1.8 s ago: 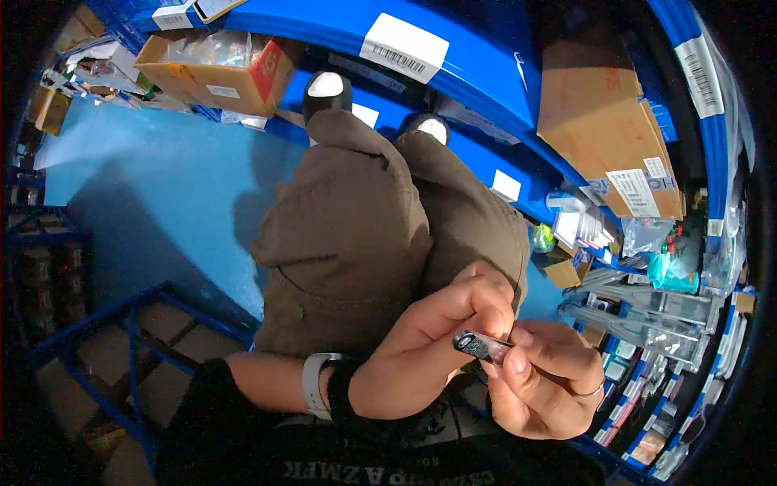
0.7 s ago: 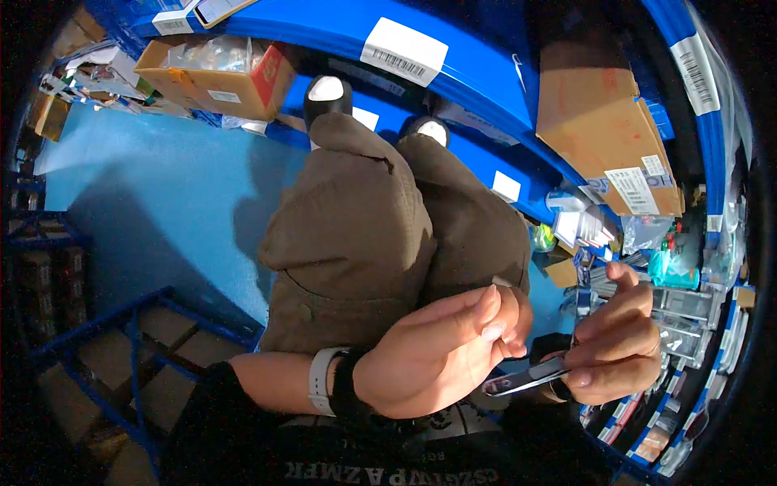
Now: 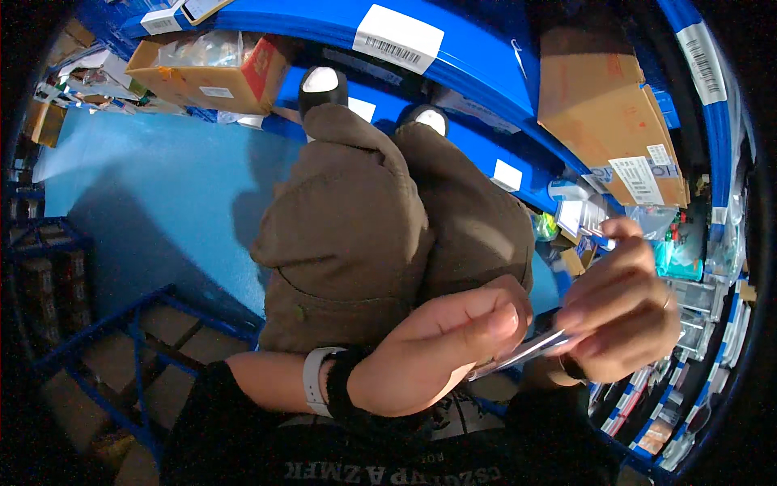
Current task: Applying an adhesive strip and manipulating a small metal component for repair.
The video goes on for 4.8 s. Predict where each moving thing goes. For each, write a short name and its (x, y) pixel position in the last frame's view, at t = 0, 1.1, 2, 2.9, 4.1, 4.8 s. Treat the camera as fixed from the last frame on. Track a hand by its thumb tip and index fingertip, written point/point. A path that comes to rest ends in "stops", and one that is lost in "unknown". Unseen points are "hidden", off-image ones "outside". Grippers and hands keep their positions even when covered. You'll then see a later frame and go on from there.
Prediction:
silver metal nail clipper: (524, 352) (617, 323) (488, 371) (498, 384) (658, 277) (649, 292)
left hand: (498, 310)/(504, 352) (473, 262)/(478, 337) (511, 305)/(522, 350) (508, 340)/(525, 361) (523, 310)/(489, 365) (505, 278)/(494, 354)
right hand: (549, 355)/(588, 355) (621, 325)/(648, 318) (536, 359)/(570, 349) (546, 376)/(568, 371) (664, 256)/(664, 252) (653, 284)/(660, 263)

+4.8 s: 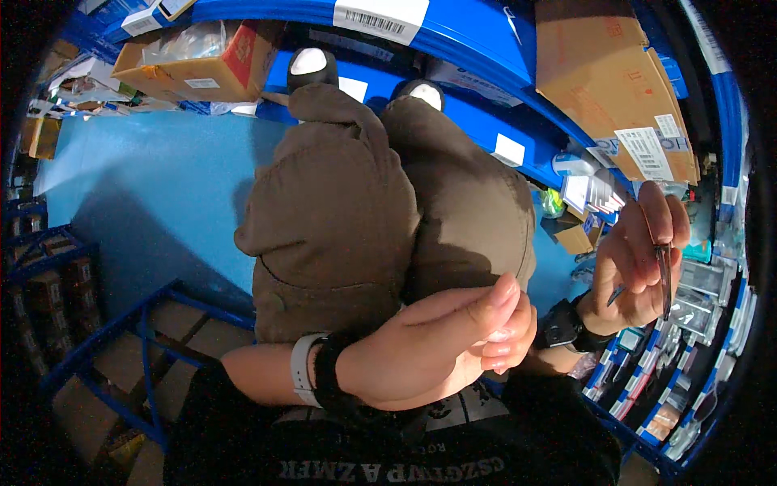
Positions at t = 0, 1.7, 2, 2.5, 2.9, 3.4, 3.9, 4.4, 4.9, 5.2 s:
silver metal nail clipper: (664, 277) (649, 277) (650, 277) (633, 301) (507, 307) (531, 386) (458, 410) (443, 469) outside outside
left hand: (498, 261)/(488, 347) (486, 385)/(491, 342) (489, 383)/(491, 341) (516, 339)/(528, 329) (484, 322)/(518, 292) (459, 374)/(486, 361) (445, 371)/(479, 387) (461, 432)/(474, 451) (466, 444)/(473, 465) (470, 446)/(476, 462)
right hand: (669, 269)/(675, 244) (643, 310)/(653, 277) (644, 314)/(653, 278) (647, 310)/(647, 270) (506, 355)/(557, 312) (520, 409)/(541, 358) (476, 404)/(504, 388) (487, 448)/(501, 451) (489, 455)/(497, 457) (492, 450)/(502, 449)

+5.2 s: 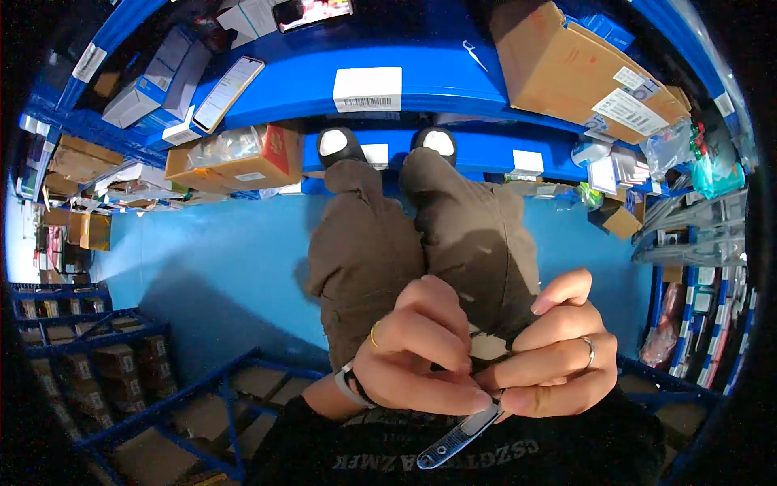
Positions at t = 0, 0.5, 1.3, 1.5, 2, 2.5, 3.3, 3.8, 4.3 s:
silver metal nail clipper: (465, 433) (480, 422) (483, 428) (484, 424) (490, 416) (493, 410) (484, 410) (467, 412) (487, 414)
left hand: (485, 400)/(481, 404) (497, 402)/(480, 411) (498, 403)/(475, 421) (501, 400)/(487, 412) (503, 390)/(485, 409) (505, 384)/(483, 404) (489, 400)/(461, 406) (487, 388)/(472, 396) (498, 393)/(477, 398)
right hand: (498, 398)/(506, 396) (510, 383)/(524, 386) (509, 390)/(521, 389) (522, 384)/(524, 392) (519, 378)/(527, 387) (523, 367)/(531, 376) (519, 368)/(527, 380) (508, 370)/(509, 385) (516, 378)/(521, 384)

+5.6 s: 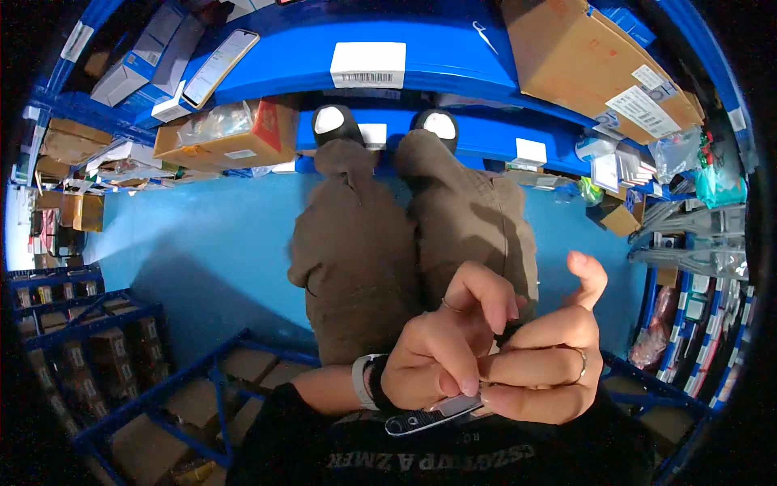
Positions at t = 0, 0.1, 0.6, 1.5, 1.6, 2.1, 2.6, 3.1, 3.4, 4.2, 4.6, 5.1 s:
silver metal nail clipper: (439, 414) (439, 419) (447, 430) (516, 379) (465, 434) (424, 435) (431, 460) (433, 395) (431, 396) (439, 385) stops
left hand: (426, 388)/(460, 393) (427, 396)/(459, 400) (408, 421)/(453, 412) (383, 408)/(421, 411) (391, 401)/(432, 411) (409, 430)/(436, 417) (425, 447)/(438, 431) (399, 354)/(444, 367) (405, 353)/(444, 371) (383, 360)/(434, 377) (404, 360)/(444, 374) (400, 365)/(437, 376)
right hand: (475, 369)/(485, 392) (474, 373)/(486, 394) (467, 390)/(477, 399) (537, 360)/(551, 363) (502, 392)/(523, 402) (441, 383)/(485, 410) (465, 424)/(480, 429) (518, 291)/(494, 350) (516, 296)/(491, 340) (537, 276)/(501, 353) (515, 302)/(497, 354) (451, 325)/(496, 357)

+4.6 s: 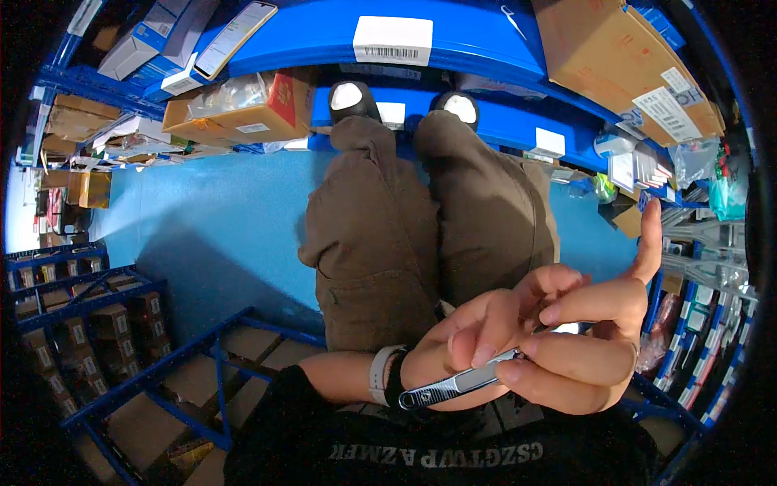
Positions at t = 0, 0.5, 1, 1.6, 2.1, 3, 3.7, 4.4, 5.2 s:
silver metal nail clipper: (465, 382) (470, 381) (481, 378) (492, 378) (500, 372) (482, 374) (491, 374) (497, 370) (479, 395)
left hand: (429, 351)/(469, 367) (426, 357)/(462, 370) (434, 356)/(466, 371) (443, 356)/(473, 371) (452, 347)/(479, 365) (479, 337)/(506, 353) (469, 339)/(496, 358) (476, 355)/(498, 362) (442, 376)/(468, 382)
right hand: (556, 295)/(531, 349) (490, 316)/(532, 352) (501, 319)/(539, 344) (519, 318)/(551, 340) (529, 300)/(543, 339) (518, 283)/(519, 333) (521, 283)/(537, 336) (522, 293)/(542, 330) (510, 306)/(538, 337)

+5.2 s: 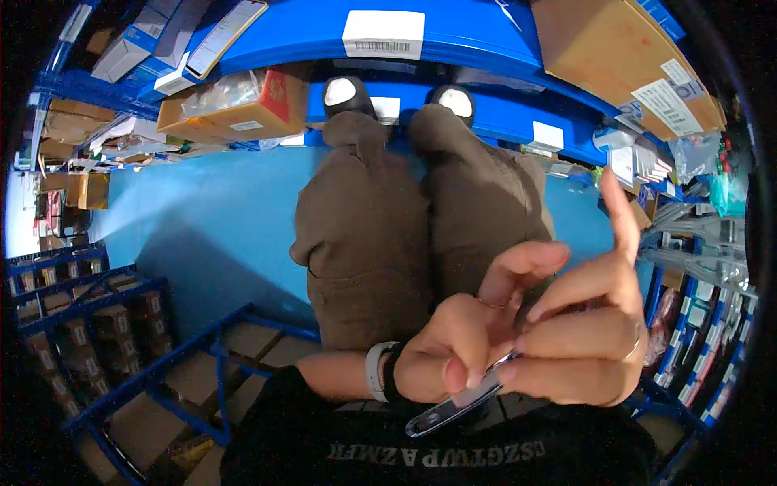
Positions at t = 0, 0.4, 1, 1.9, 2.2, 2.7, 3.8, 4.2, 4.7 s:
silver metal nail clipper: (464, 400) (485, 386) (545, 343) (614, 359) (600, 369) (480, 364) (492, 351) (474, 358) (483, 361)
left hand: (427, 379)/(455, 385) (416, 387)/(456, 395) (419, 364)/(461, 384) (451, 296)/(489, 331) (455, 299)/(493, 330) (469, 312)/(494, 344) (463, 316)/(494, 337) (464, 310)/(495, 333) (474, 307)/(500, 330)
right hand: (497, 309)/(527, 341) (517, 326)/(533, 349) (574, 322)/(587, 313) (604, 335)/(626, 331) (590, 345)/(616, 341) (515, 339)/(520, 352) (528, 314)/(526, 334) (498, 315)/(505, 337) (509, 332)/(526, 338)

